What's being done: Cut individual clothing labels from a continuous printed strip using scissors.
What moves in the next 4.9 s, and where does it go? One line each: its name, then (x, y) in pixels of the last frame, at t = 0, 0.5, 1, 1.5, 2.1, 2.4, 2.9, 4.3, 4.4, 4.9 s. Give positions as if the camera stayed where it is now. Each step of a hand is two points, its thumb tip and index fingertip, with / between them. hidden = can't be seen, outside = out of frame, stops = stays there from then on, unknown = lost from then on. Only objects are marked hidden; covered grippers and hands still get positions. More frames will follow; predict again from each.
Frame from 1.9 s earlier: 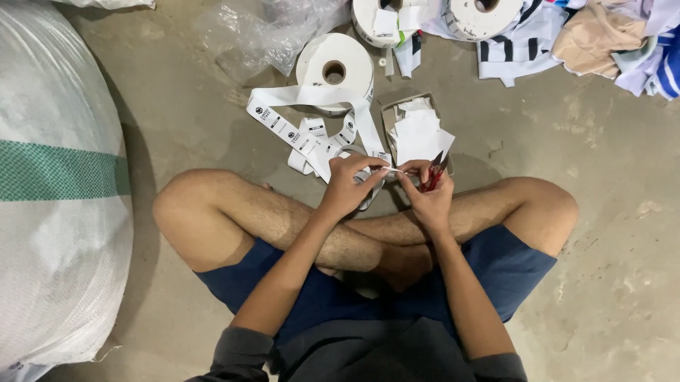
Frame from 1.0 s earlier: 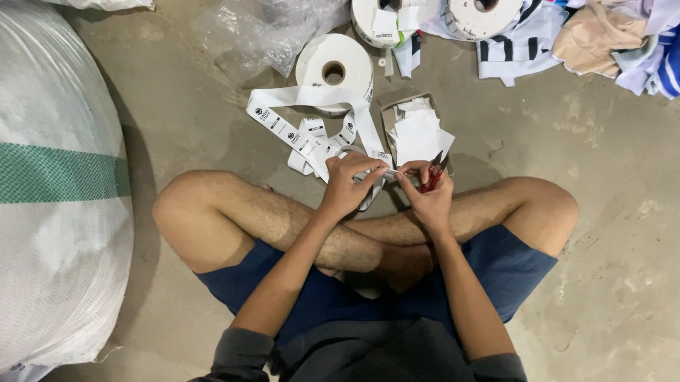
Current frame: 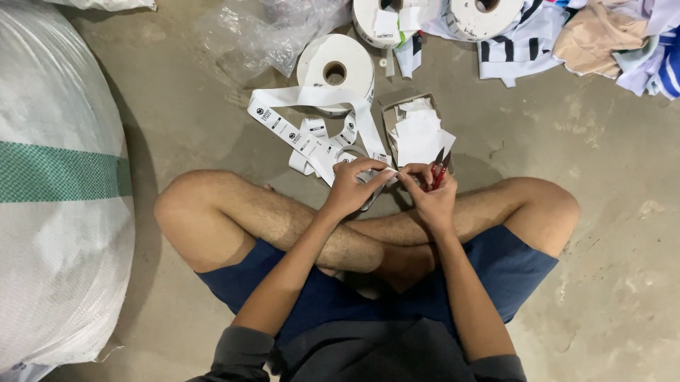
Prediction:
red-handled thread snips: (439, 171) (436, 172) (437, 170) (410, 195) stops
right hand: (396, 174)/(427, 187) (393, 175)/(426, 186) (409, 170)/(424, 177) (419, 189)/(403, 215) (419, 189)/(405, 215) (420, 189)/(406, 214) (417, 188)/(403, 214) (416, 194)/(409, 210) stops

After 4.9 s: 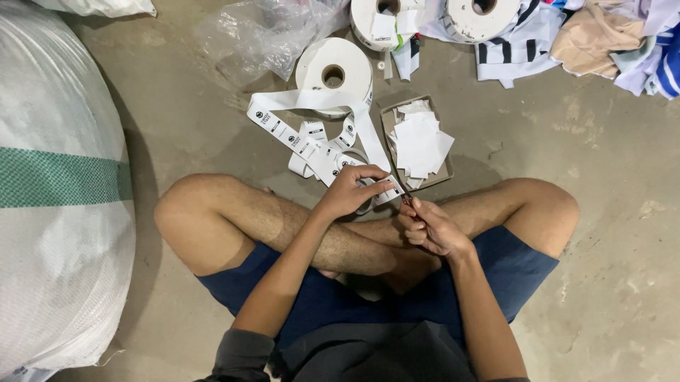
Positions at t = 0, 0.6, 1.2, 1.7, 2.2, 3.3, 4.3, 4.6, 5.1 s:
red-handled thread snips: (407, 199) (408, 200) (407, 199) (406, 200) (443, 181) (475, 158) (443, 172) stops
cut white clothing label: hidden (390, 193) (390, 193) (390, 193) (388, 188) (429, 157) (420, 145) (420, 145) hidden
left hand: (390, 185)/(393, 180) (394, 188)/(396, 184) (394, 188)/(396, 184) (394, 190)/(397, 186) (391, 184)/(391, 176) (374, 171)/(373, 169) (402, 207)/(399, 200) (397, 206)/(397, 196) (399, 212)/(401, 199)
right hand: (414, 197)/(409, 212) (413, 196)/(409, 213) (412, 196)/(410, 212) (411, 196)/(409, 211) (432, 177)/(428, 186) (439, 154)/(460, 167) (414, 177)/(439, 188) stops

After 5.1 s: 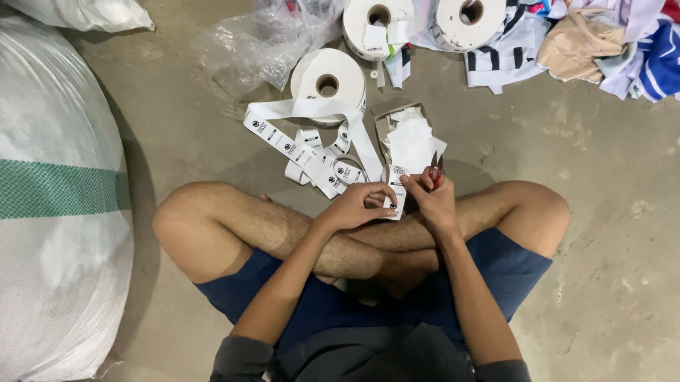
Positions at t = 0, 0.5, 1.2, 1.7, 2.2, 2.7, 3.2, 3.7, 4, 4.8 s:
red-handled thread snips: (436, 173) (436, 174) (424, 179) (417, 183) (422, 179) (432, 178) stops
left hand: (393, 214)/(396, 201) (384, 192)/(375, 193) (380, 185)/(383, 158) (368, 171)/(365, 144) (373, 178)/(371, 143) (384, 185)/(389, 172) (384, 182)/(383, 184) (387, 182)/(389, 177) (385, 181)/(389, 172) (384, 181)/(387, 177)
right hand: (404, 177)/(431, 189) (406, 176)/(431, 190) (393, 187)/(421, 195) (384, 199)/(414, 199) (393, 183)/(419, 192) (394, 185)/(426, 194) (395, 183)/(425, 194) (391, 186)/(423, 195) (394, 184)/(424, 195) (396, 183)/(424, 195)

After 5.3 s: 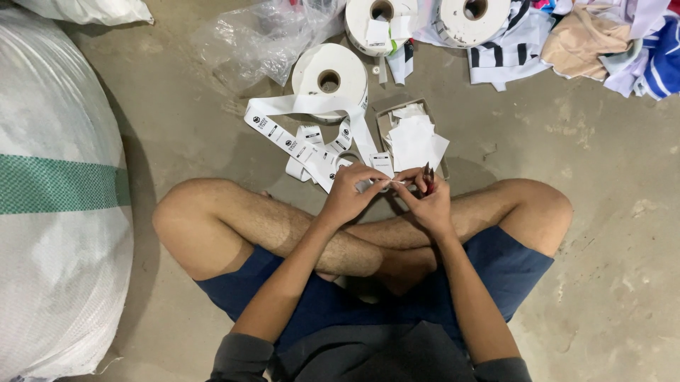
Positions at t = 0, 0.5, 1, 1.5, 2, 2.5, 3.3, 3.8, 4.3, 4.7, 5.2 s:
red-handled thread snips: (428, 180) (429, 180) (434, 177) (432, 177) (431, 179) (432, 179) (431, 180) (433, 178) (432, 176) (438, 173) (415, 197)
left hand: (386, 182)/(391, 180) (386, 181)/(390, 179) (383, 177)/(388, 175) (382, 176)/(387, 175) (385, 179)/(389, 176) (383, 178)/(389, 179) (386, 180)/(388, 178) (382, 177)/(381, 167) (386, 180)/(390, 181) (390, 187)/(384, 164) (364, 163)/(367, 161)
right hand: (393, 184)/(423, 195) (392, 183)/(422, 194) (398, 180)/(427, 192) (398, 180)/(427, 192) (398, 182)/(425, 193) (399, 182)/(426, 193) (397, 183)/(425, 194) (399, 181)/(427, 193) (397, 184)/(425, 192) (403, 179)/(433, 190) (422, 186)/(403, 204)

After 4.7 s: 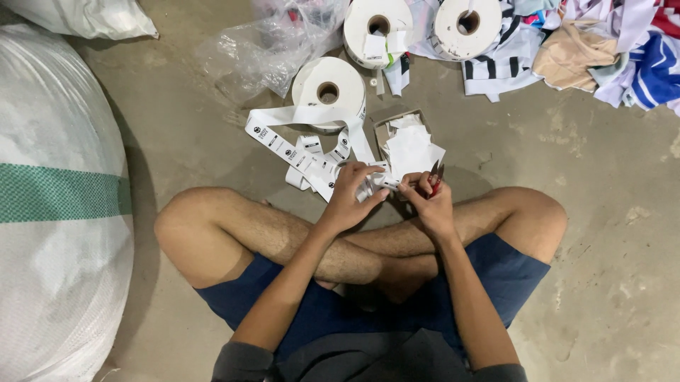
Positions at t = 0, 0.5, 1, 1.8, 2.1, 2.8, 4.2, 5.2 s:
red-handled thread snips: (435, 179) (413, 203) (398, 215) (400, 215) (402, 214) (403, 211) (400, 207) (403, 212)
left hand: (388, 193)/(382, 171) (362, 170)/(365, 168) (363, 176)/(372, 182) (369, 178)/(375, 187) (380, 185)/(383, 195) (384, 188)/(384, 194) (383, 192)/(384, 198) (389, 199)/(382, 210)
right hand: (401, 186)/(430, 196) (419, 192)/(401, 210) (403, 205)/(392, 224) (406, 203)/(395, 221) (406, 202)/(395, 220) (410, 202)/(397, 215) (406, 208)/(402, 218) (406, 207)/(403, 219)

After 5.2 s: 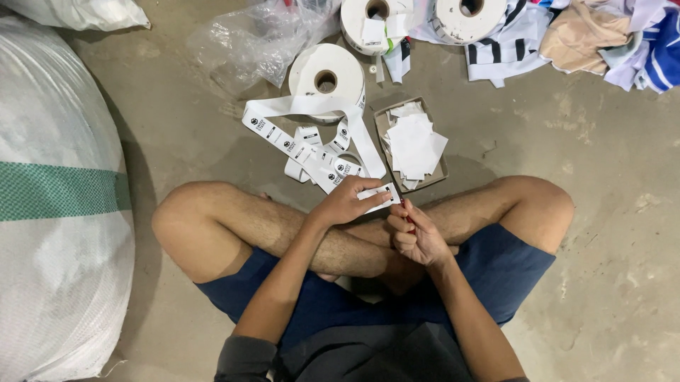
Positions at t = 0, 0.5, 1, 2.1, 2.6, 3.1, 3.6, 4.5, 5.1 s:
red-handled thread snips: (404, 206) (426, 198) (442, 194) (436, 159) (433, 167) (442, 166) (409, 185) (423, 174) (428, 168)
cut white clothing label: (379, 197) (375, 189) (379, 201) (416, 145) (412, 140) stops
left hand: (389, 194)/(382, 205) (383, 182)/(381, 189) (390, 194)/(382, 198) (373, 175)/(379, 162) (382, 213)/(397, 179) (381, 181)/(376, 179) (365, 168)/(362, 146) (372, 185)/(389, 175) (389, 186)/(378, 196)
right hand: (407, 201)/(404, 213) (433, 188)/(422, 202) (408, 191)/(432, 204) (420, 158)/(436, 170) (405, 170)/(430, 183) (407, 168)/(435, 183) (379, 202)/(408, 200) (398, 182)/(420, 187) (396, 172)/(419, 177)

